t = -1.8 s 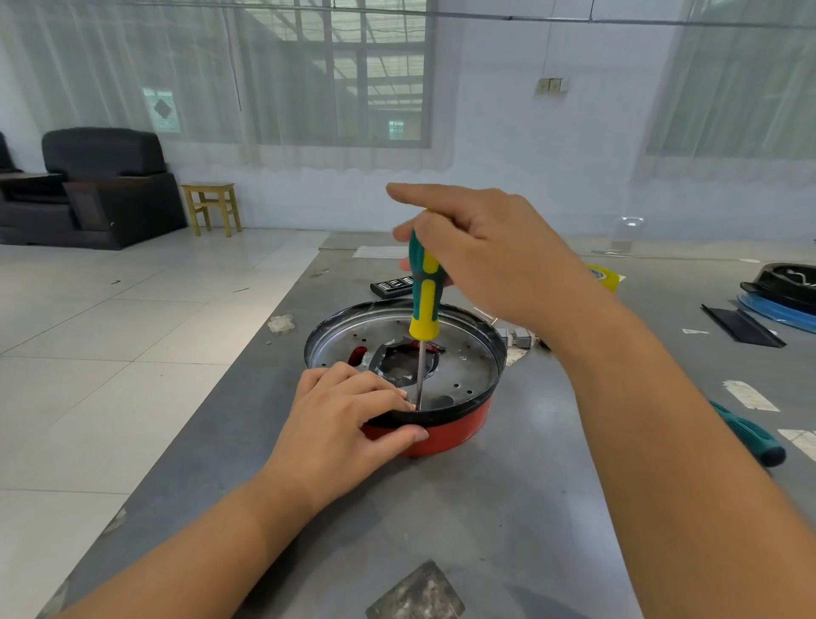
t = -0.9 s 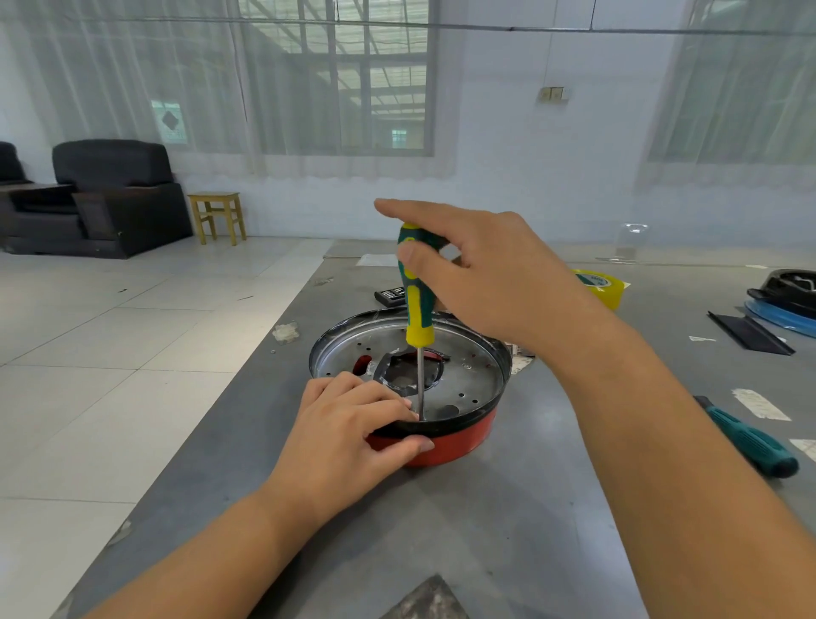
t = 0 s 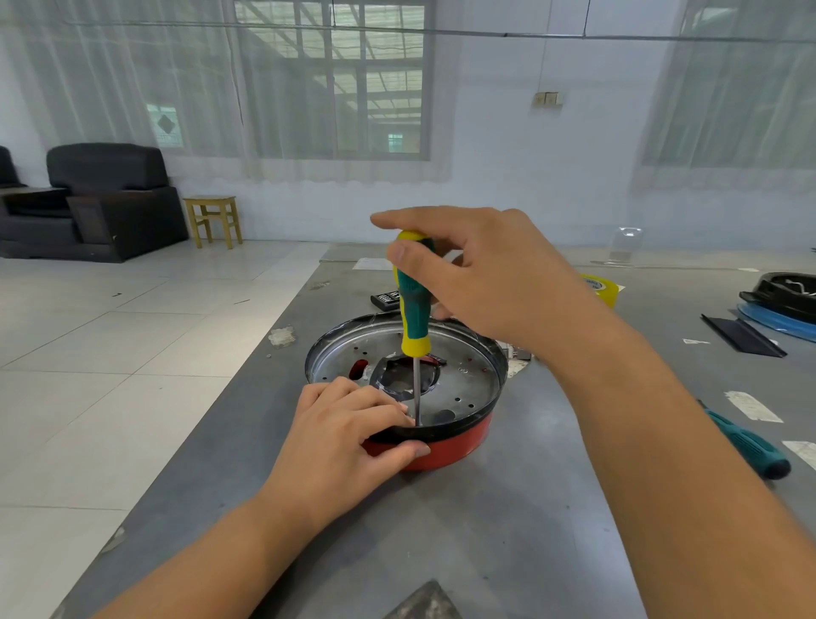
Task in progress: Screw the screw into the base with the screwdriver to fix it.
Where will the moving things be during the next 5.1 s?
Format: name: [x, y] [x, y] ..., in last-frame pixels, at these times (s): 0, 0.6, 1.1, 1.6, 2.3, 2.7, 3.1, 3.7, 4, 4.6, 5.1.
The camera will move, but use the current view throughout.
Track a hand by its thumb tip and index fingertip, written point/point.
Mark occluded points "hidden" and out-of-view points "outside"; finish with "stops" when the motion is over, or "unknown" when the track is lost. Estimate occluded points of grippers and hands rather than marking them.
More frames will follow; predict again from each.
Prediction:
round metal base with red housing: [407, 387] [407, 386] [408, 386] [410, 386] [409, 387] [409, 385] [409, 386] [410, 385] [415, 369] [446, 317] [434, 295]
green and yellow screwdriver: [416, 319] [425, 324] [425, 326] [429, 322] [422, 320] [552, 262] [639, 348] [635, 399] [642, 410] stops
left hand: [426, 442]/[416, 429] [427, 442]/[417, 429] [427, 444]/[418, 430] [428, 442]/[421, 426] [429, 443]/[418, 427] [428, 446]/[422, 423] [424, 450]/[414, 429] [414, 451]/[412, 438] [413, 453]/[421, 441] [412, 403]/[330, 327] [415, 366]/[384, 335]
right hand: [399, 238]/[378, 229] [397, 235]/[406, 252] [403, 250]/[399, 253] [417, 259]/[419, 256] [395, 257]/[427, 252] [578, 196]/[585, 209] [625, 354]/[643, 335] [628, 416]/[640, 398] [553, 365]/[531, 382] [500, 371]/[497, 355] [490, 354]/[477, 351]

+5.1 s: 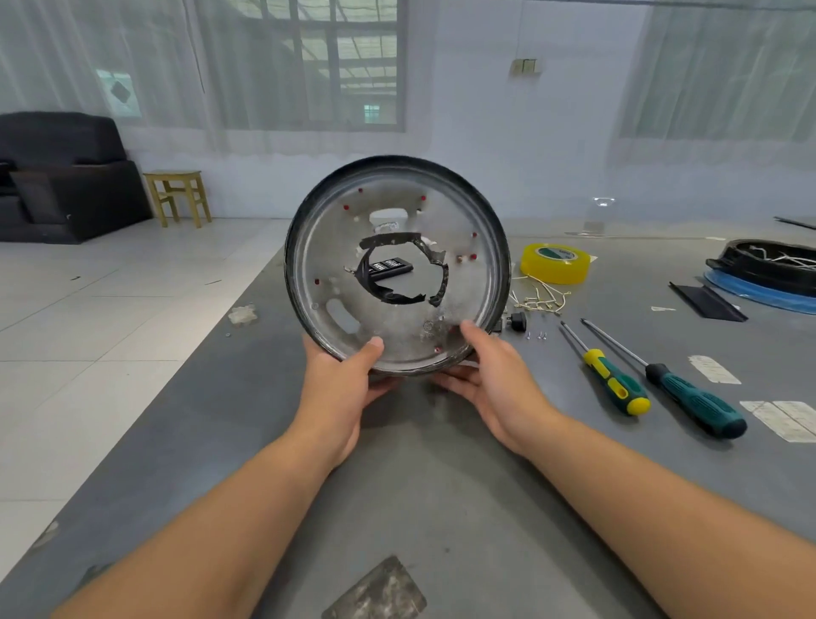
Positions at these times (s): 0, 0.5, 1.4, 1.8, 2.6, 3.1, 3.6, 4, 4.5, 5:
round metal base with red housing: [398, 265] [394, 276] [397, 274] [397, 274] [393, 276] [381, 272] [374, 265] [374, 265] [369, 267] [389, 279]
left hand: [380, 340]/[347, 310] [384, 344]/[373, 326] [381, 351]/[382, 338] [379, 351]/[382, 340] [373, 349]/[379, 344] [361, 347]/[357, 353] [354, 329]/[333, 330] [350, 332]/[333, 332] stops
right hand: [457, 326]/[444, 323] [444, 345]/[434, 339] [446, 340]/[435, 336] [444, 331]/[436, 339] [444, 328]/[438, 342] [466, 313]/[449, 352] [554, 330]/[554, 327] [533, 326]/[542, 324] [467, 361]/[482, 367] [430, 361]/[422, 354]

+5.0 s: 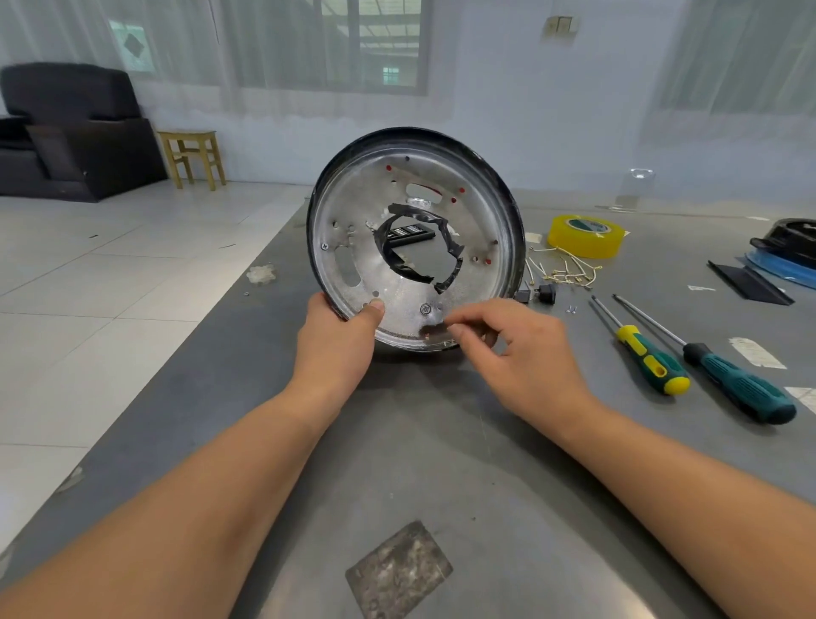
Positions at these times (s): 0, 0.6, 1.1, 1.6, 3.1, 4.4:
round metal base with red housing: [416, 240] [438, 247] [444, 246] [442, 247] [406, 234] [366, 226]
green and yellow screwdriver: [643, 351] [643, 351] [643, 351] [643, 351] [622, 335] [462, 396]
small silver screw: [445, 324] [439, 343] [439, 345] [441, 347] [425, 328] [393, 320]
left hand: [372, 297]/[351, 291] [386, 304]/[364, 294] [390, 304]/[368, 290] [388, 304]/[365, 292] [370, 299]/[347, 288] [343, 300]/[319, 286]
right hand: [459, 327]/[450, 319] [441, 338]/[442, 337] [436, 340]/[453, 338] [443, 337]/[450, 340] [631, 347]/[635, 345] [456, 372]/[430, 360]

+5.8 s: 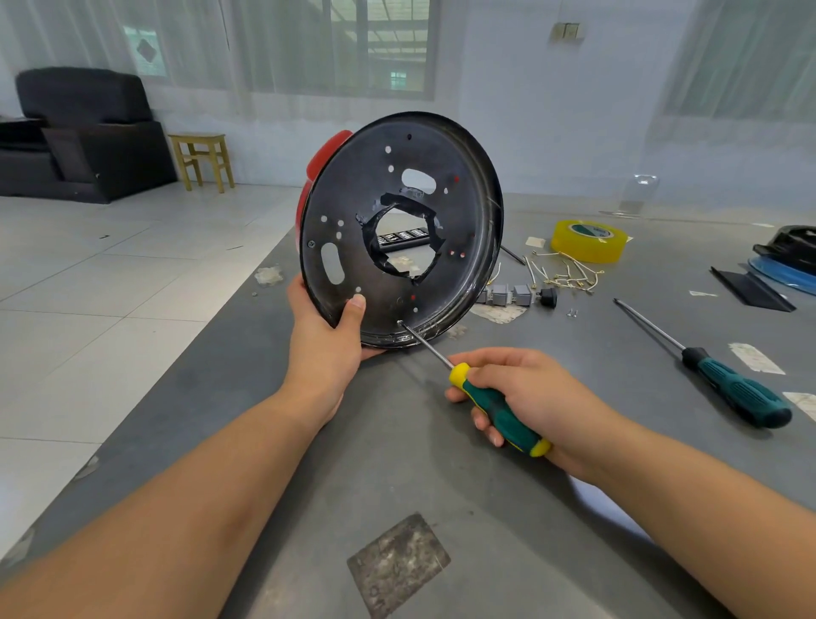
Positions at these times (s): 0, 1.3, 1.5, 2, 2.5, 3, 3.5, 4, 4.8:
round metal base with red housing: [399, 231] [404, 235] [404, 237] [407, 238] [402, 239] [384, 236] [365, 233] [357, 233] [353, 235]
green and yellow screwdriver: [482, 397] [484, 398] [487, 397] [474, 375] [481, 379] [475, 374] [468, 320] [436, 269] [442, 265]
small silver screw: [400, 324] [403, 329] [402, 330] [400, 329] [398, 329] [392, 326] [387, 321] [379, 318] [380, 317]
left hand: [356, 296]/[326, 269] [358, 298]/[328, 273] [359, 298]/[329, 273] [361, 297]/[325, 269] [358, 299]/[322, 270] [350, 296]/[318, 276] [340, 298]/[313, 284] stops
right hand: [465, 376]/[446, 369] [452, 369]/[461, 390] [450, 381]/[466, 397] [458, 368]/[481, 395] [464, 382]/[479, 372] [467, 347]/[471, 344] [490, 308]/[494, 289] [443, 258]/[425, 240] [442, 243]/[462, 234]

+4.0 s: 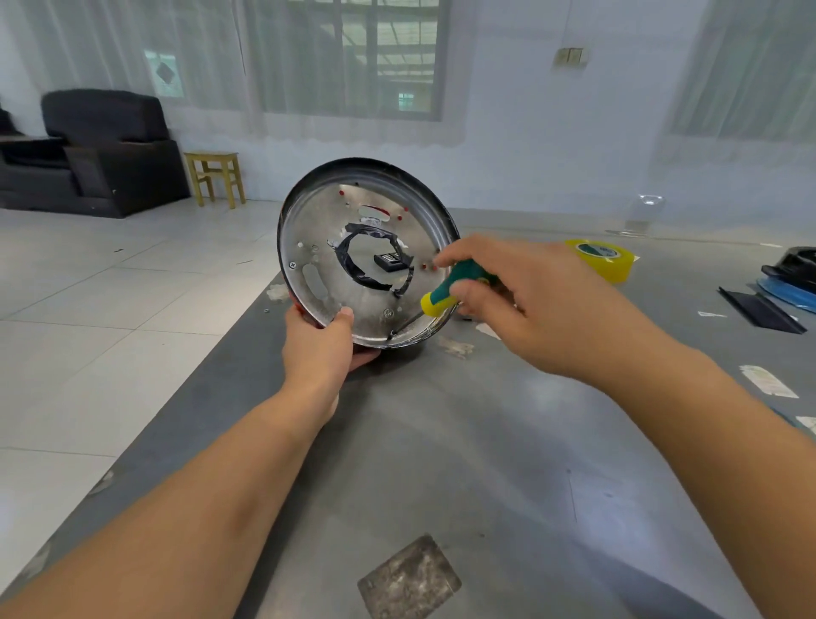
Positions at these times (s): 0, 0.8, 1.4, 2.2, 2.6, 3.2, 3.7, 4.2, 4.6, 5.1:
green and yellow screwdriver: [447, 291] [459, 288] [461, 297] [458, 296] [462, 296] [454, 295] [463, 302] [453, 303] stops
right hand: [455, 280]/[437, 263] [454, 266]/[473, 257] [478, 280]/[480, 268] [450, 258]/[474, 267] [462, 276]/[470, 269] [445, 256]/[480, 260] [472, 266]/[495, 271] [448, 261]/[478, 270] [463, 268]/[472, 274] [456, 284]/[465, 271]

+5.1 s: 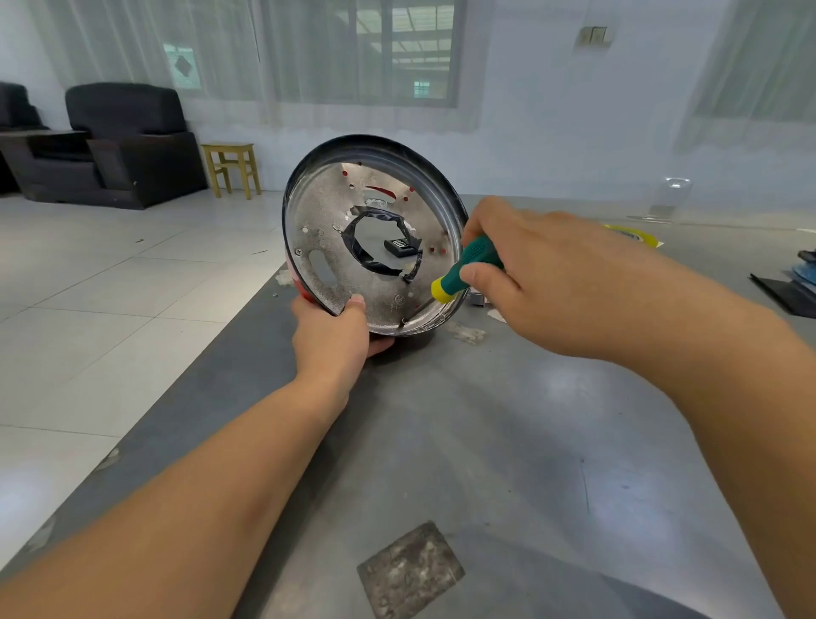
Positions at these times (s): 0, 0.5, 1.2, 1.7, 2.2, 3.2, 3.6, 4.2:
round metal base with red housing: [376, 236] [381, 236] [352, 227] [377, 230] [446, 254] [462, 226] [452, 226] [449, 230]
green and yellow screwdriver: [455, 278] [460, 280] [545, 281] [504, 345] [540, 365] hidden hidden hidden
small silver screw: [402, 320] [404, 321] [389, 309] [400, 314] [409, 352] [358, 254] [349, 255] [348, 259]
left hand: [353, 298]/[326, 290] [355, 296]/[326, 288] [339, 294]/[312, 290] [335, 275]/[330, 281] [328, 241]/[376, 269] [425, 299]/[417, 286] [440, 317]/[439, 304] [427, 317]/[427, 303]
right hand: [463, 261]/[473, 248] [457, 239]/[508, 243] [588, 262]/[583, 261] [523, 370]/[518, 342] [541, 282]/[526, 291] [496, 328]/[489, 306] [491, 313]/[478, 313] [509, 305]/[487, 312]

